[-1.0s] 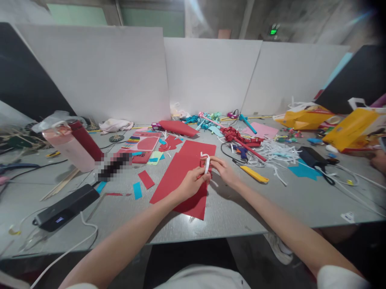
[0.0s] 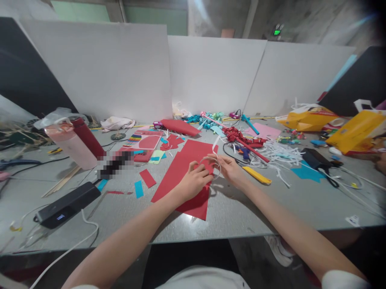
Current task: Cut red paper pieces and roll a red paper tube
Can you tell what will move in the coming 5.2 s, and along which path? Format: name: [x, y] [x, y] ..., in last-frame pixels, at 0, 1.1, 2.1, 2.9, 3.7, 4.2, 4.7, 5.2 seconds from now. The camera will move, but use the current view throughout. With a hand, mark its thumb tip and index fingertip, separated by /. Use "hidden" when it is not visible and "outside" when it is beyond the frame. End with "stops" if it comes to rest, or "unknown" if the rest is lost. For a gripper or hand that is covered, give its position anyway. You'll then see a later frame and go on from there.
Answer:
thin white tape ring with loose end: [209, 166] [205, 166] [201, 170] [204, 179] stops
small red paper sheet: [180, 127] [180, 127] [180, 127] [180, 127] [177, 116] [188, 116] [180, 125] [185, 129]
left hand: [208, 179]/[212, 180] [201, 176]/[210, 177] [207, 171]/[206, 172] [208, 180]/[204, 186] [209, 183]/[204, 189] stops
right hand: [218, 158]/[209, 156] [213, 163]/[213, 158] [217, 160]/[219, 158] [205, 148]/[204, 149] [194, 124]/[193, 124] [191, 128]/[190, 125] [187, 134]/[185, 134] [191, 134]/[188, 134]

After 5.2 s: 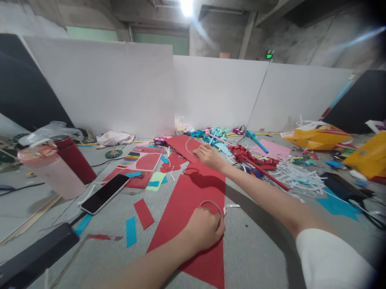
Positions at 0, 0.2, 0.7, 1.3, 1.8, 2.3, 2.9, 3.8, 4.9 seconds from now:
thin white tape ring with loose end: [210, 211] [210, 212] [209, 202] [214, 215] [208, 209] [210, 202] [213, 211] [214, 207] [209, 200]
thin white ring: [194, 146] [207, 141] [215, 193] [222, 211] hidden hidden hidden hidden hidden
left hand: [220, 222]/[215, 227] [220, 220]/[215, 227] [213, 207]/[216, 211] [205, 219]/[214, 223] [201, 210]/[210, 213] [205, 209]/[215, 208] [214, 204]/[203, 218] [217, 205]/[209, 213] [203, 191]/[199, 198]
right hand: [196, 156]/[193, 155] [206, 148]/[203, 148] [209, 191]/[202, 191] [218, 215]/[214, 209] [214, 211]/[215, 203] [216, 208]/[217, 207] [224, 210]/[225, 215] [224, 204]/[228, 212] [221, 200]/[225, 209]

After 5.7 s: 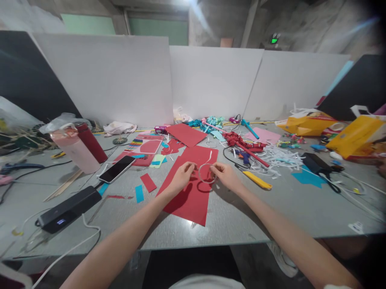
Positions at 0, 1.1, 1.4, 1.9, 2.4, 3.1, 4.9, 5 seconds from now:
large creased red paper sheet: [186, 189] [182, 187] [184, 182] [185, 186] [185, 191] hidden [179, 133] [179, 133]
large red paper sheet: hidden [209, 158] [209, 158] [209, 155] [213, 159] [232, 144] [204, 156] [205, 158]
left hand: [195, 166]/[197, 167] [178, 176]/[170, 162] [177, 168]/[176, 165] [180, 170]/[180, 170] [183, 169]/[184, 169] unknown
right hand: [210, 167]/[210, 174] [216, 162]/[213, 161] [216, 163]/[217, 159] [217, 161]/[219, 162] [214, 161]/[217, 167] [239, 149]/[240, 151] [229, 147]/[228, 150] [232, 147]/[232, 153]

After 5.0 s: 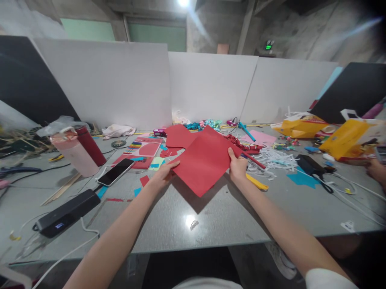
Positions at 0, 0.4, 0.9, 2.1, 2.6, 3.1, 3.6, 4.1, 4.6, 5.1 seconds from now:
large red paper sheet: [203, 161] [204, 161] [191, 164] [195, 165] [194, 165] [194, 164] [196, 166] [199, 171] stops
left hand: [181, 162]/[181, 161] [188, 167]/[187, 166] [182, 160]/[185, 159] [191, 166]/[192, 163] [190, 167]/[191, 165] [190, 167]/[191, 166] [191, 168]/[193, 166] [195, 170]/[196, 168] stops
right hand: [229, 149]/[229, 156] [231, 149]/[229, 158] [199, 177]/[192, 165] [204, 165]/[214, 146] [205, 166]/[209, 149] [205, 164]/[207, 152] [208, 161]/[206, 159] [216, 156]/[213, 164] [216, 156]/[215, 165] [216, 156]/[216, 165]

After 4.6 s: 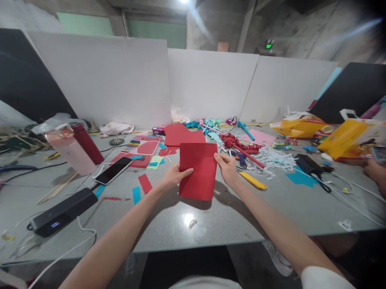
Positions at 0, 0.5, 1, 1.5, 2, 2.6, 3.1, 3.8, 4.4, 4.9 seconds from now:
right hand: [215, 155]/[214, 164] [216, 155]/[216, 164] [215, 154]/[211, 158] [217, 153]/[211, 159] [217, 153]/[212, 159] [216, 153]/[212, 158] [216, 153]/[211, 158] [217, 151]/[212, 155] [213, 154]/[208, 158] [210, 157]/[205, 161]

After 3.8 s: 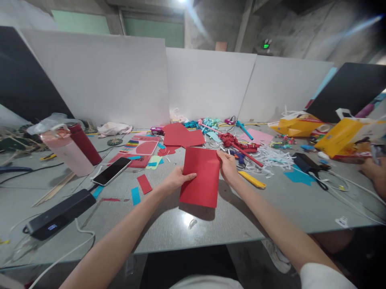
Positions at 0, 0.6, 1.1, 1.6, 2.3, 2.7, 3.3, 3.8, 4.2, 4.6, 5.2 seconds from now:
large red paper sheet: [200, 177] [197, 173] [196, 172] [196, 170] [196, 164] [195, 161] [190, 157] [193, 148] [192, 148] [203, 155] [197, 166]
left hand: [199, 175]/[199, 173] [195, 171]/[195, 169] [194, 169]/[194, 167] [194, 168]/[194, 167] [190, 164]/[191, 164] [187, 162]/[188, 162] [182, 159]/[183, 159] [184, 161]/[185, 160] [184, 161]/[184, 160] [191, 167]/[191, 166] [186, 160]/[186, 159]
right hand: [216, 151]/[212, 154] [213, 153]/[207, 158] [210, 156]/[205, 161] [208, 159]/[204, 162] [207, 160]/[203, 162] [207, 160]/[202, 163] [202, 169]/[201, 172] [205, 163]/[202, 166] [204, 165]/[201, 169] [211, 156]/[208, 157] [205, 165]/[201, 163]

